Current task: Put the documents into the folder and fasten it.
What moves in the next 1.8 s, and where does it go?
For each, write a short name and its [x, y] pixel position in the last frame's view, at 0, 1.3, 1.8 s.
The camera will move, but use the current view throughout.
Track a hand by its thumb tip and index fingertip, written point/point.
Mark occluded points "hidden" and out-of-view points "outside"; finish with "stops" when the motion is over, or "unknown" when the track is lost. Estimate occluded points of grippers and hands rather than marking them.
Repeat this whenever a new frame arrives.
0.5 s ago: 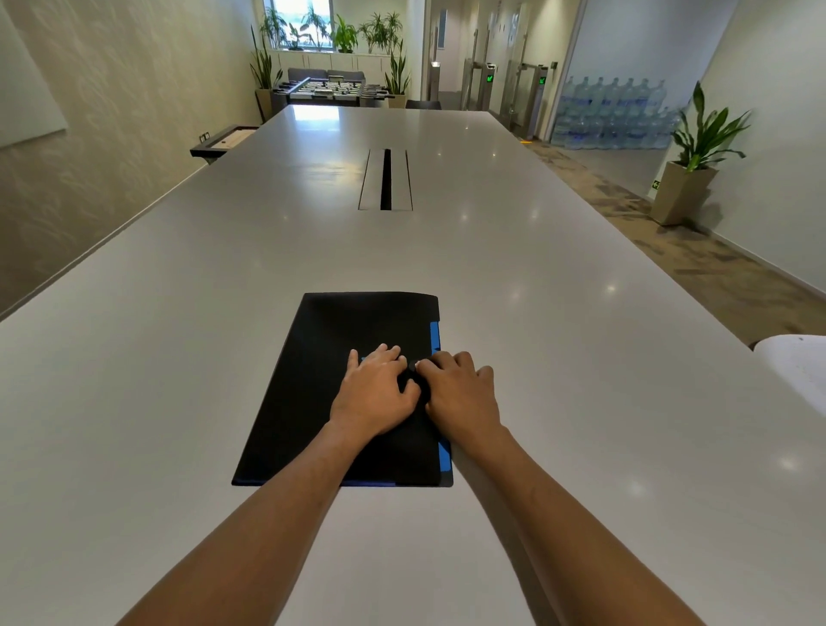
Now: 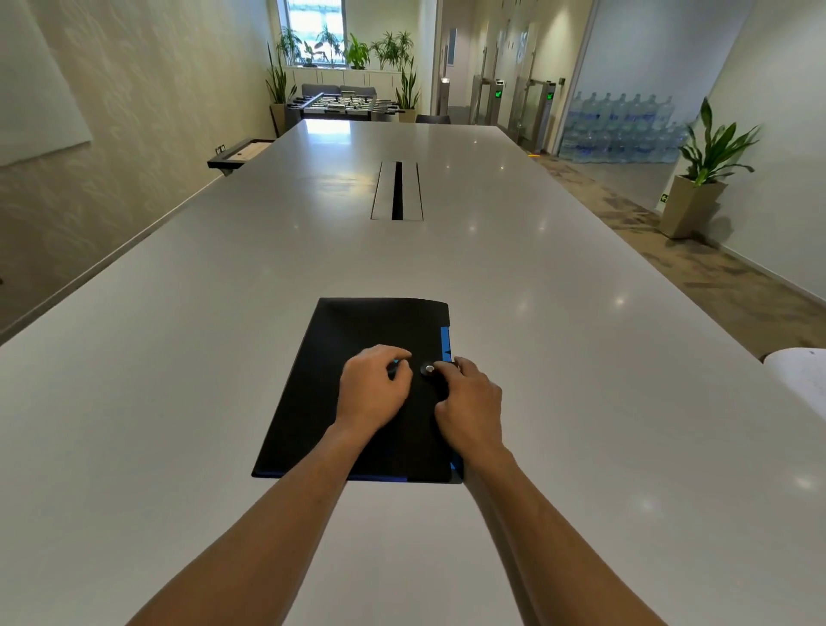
black folder with blue trim: [369, 385] [396, 301] [368, 259]
left hand: [405, 360]/[408, 348] [327, 322]/[317, 312] [312, 270]/[304, 263]
right hand: [438, 394]/[433, 362] [447, 329]/[468, 302] [405, 278]/[420, 263]

